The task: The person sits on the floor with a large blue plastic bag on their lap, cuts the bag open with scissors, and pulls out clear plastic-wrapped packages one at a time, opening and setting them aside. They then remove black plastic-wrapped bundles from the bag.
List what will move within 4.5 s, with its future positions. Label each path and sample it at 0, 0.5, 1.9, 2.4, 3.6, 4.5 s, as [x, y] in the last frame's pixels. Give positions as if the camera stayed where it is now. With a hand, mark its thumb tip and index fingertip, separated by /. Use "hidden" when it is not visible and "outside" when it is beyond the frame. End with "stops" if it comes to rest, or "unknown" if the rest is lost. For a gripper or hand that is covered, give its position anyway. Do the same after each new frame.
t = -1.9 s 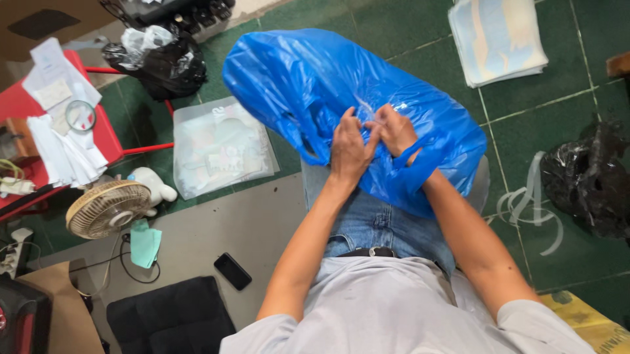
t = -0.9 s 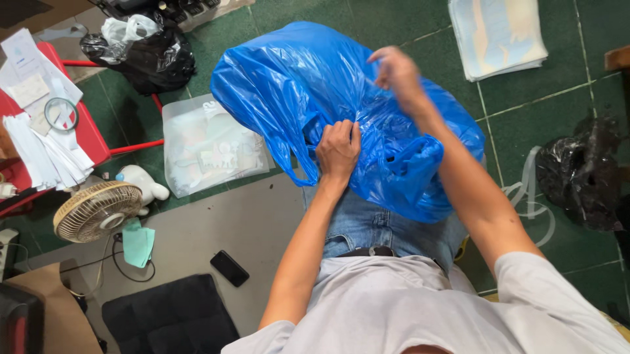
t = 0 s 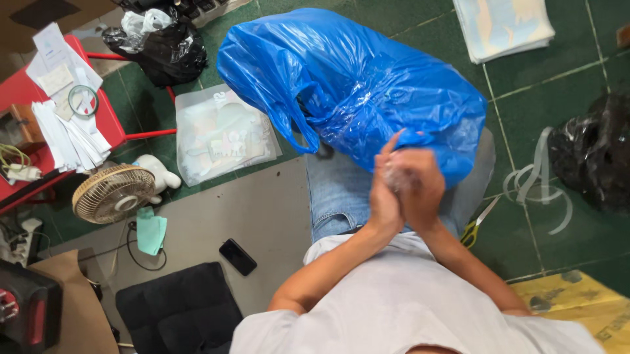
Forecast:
clear tape scrap: [399, 180] [351, 232] [491, 212] [537, 215] [525, 227] [525, 227]
left hand: [377, 153]/[399, 131] [346, 215]/[349, 218] [325, 201]/[318, 154] [348, 186]/[350, 170] [332, 87]/[331, 72] [335, 93]/[331, 71]
right hand: [398, 163]/[400, 161] [350, 234]/[354, 202] [513, 208]/[501, 207] [549, 199]/[548, 193] [342, 139]/[341, 130] [336, 154]/[331, 150]

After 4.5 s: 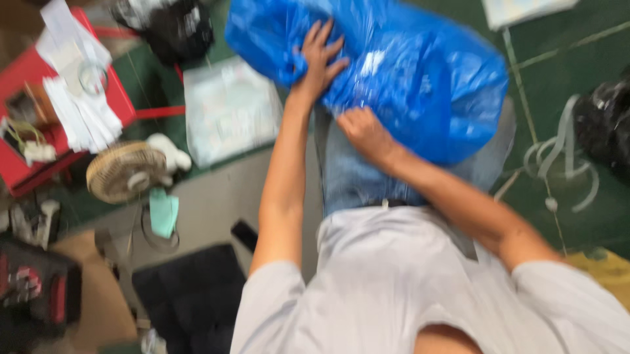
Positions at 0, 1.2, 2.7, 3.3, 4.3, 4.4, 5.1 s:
large blue plastic bag: [369, 67] [372, 53] [375, 59] stops
small clear tape scrap: hidden [351, 52] [328, 166] [402, 174] hidden hidden [554, 195]
left hand: [347, 64]/[342, 40] [355, 49]/[343, 53] [289, 135]/[311, 131] [411, 170]/[409, 166] [362, 137]/[364, 125] [367, 139]/[367, 128] [356, 145]/[354, 136]
right hand: [348, 127]/[343, 124] [338, 72]/[345, 67] [375, 169]/[353, 169] [415, 124]/[388, 123] [567, 153]/[510, 151] [569, 138]/[548, 136] [558, 183]/[554, 181]

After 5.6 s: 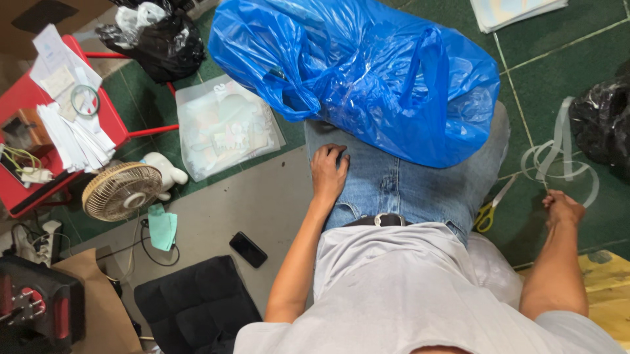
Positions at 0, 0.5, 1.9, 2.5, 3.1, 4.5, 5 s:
small clear tape scrap: [547, 194] [568, 193] hidden hidden hidden [529, 225] [529, 225]
long clear tape strip: hidden hidden [360, 85] [360, 76] [353, 75] [366, 72] [373, 75]
left hand: [347, 157]/[344, 148] [347, 158]/[345, 149] [362, 67]/[354, 59] [357, 75]/[355, 67] [344, 48]/[331, 42] [366, 41]/[353, 21] [368, 46]/[357, 28]
right hand: [556, 182]/[550, 182] [577, 183]/[568, 190] [366, 59]/[357, 46] [359, 64]/[356, 57] [362, 62]/[360, 56] [386, 61]/[387, 56] [402, 82]/[398, 63]

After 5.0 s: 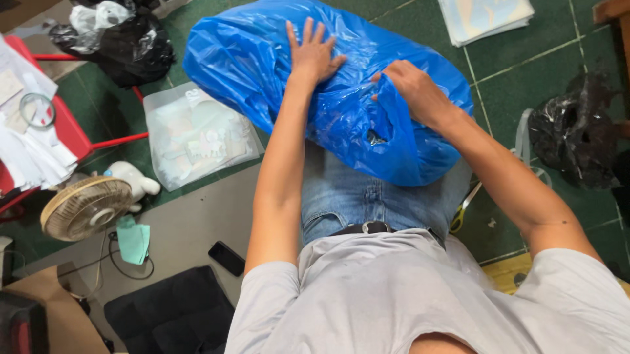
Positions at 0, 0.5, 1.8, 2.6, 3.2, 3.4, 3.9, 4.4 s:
large blue plastic bag: [330, 87] [339, 107] [336, 98] [337, 101] [335, 89] [336, 87] [338, 87] [344, 98]
long clear tape strip: [354, 90] hidden [341, 118] [354, 99] [343, 118] [331, 142] [324, 170] [332, 150]
left hand: [345, 56]/[333, 36] [345, 55]/[340, 36] [354, 80]/[327, 82] [347, 96]/[337, 95] [349, 78]/[341, 73] [346, 64]/[337, 62] [321, 38]/[316, 40] [339, 81]/[324, 46]
right hand: [382, 98]/[378, 80] [314, 210]/[318, 203] [351, 133]/[349, 131] [360, 107]/[364, 101] [356, 141]/[351, 137] [352, 175]/[343, 166] [353, 213]/[343, 203] [365, 168]/[369, 164]

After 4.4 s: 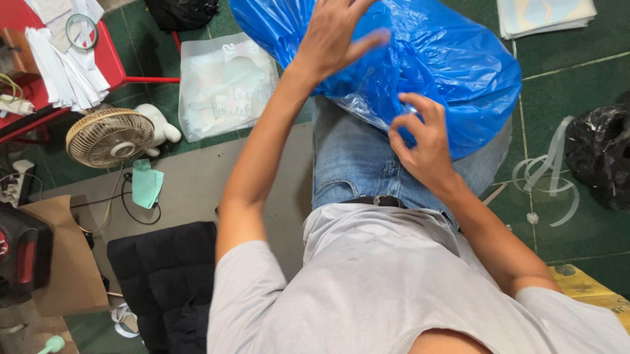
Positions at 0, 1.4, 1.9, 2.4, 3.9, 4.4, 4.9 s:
large blue plastic bag: [384, 59] [429, 4] [430, 6] [431, 8] hidden hidden [429, 18]
long clear tape strip: [362, 110] [376, 75] [375, 92] [385, 96] [410, 86] [403, 98] [395, 83]
left hand: [383, 39]/outside outside unknown
right hand: [392, 135]/[398, 129] [376, 115]/[377, 109] [385, 140]/[387, 131] [384, 153]/[386, 145] [439, 50]/[442, 51] [403, 152]/[410, 130] [408, 96]/[423, 85]

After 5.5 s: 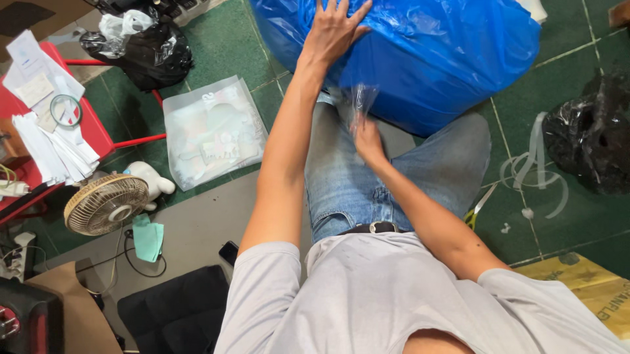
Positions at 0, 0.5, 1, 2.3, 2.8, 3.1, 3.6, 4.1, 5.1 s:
large blue plastic bag: [396, 54] [395, 53] [392, 59] [355, 98] stops
long clear tape strip: [357, 103] [359, 122] [456, 158] [361, 88] [328, 113] [361, 117] [381, 120] [380, 135] [378, 133]
left hand: [368, 28]/outside [371, 12]/outside [363, 19]/[358, 4] [343, 83]/[368, 95] [274, 77]/[294, 88] [294, 66]/[311, 79] [341, 90]/[364, 100] [356, 110]/[399, 111] [359, 111]/[392, 107]
right hand: [359, 106]/[352, 123] [375, 123]/[354, 136] [466, 168]/[453, 178] [368, 125]/[365, 119] [393, 124]/[380, 116] [477, 119]/[461, 72] [428, 122]/[422, 86] [380, 139]/[381, 127] [375, 157]/[369, 133]

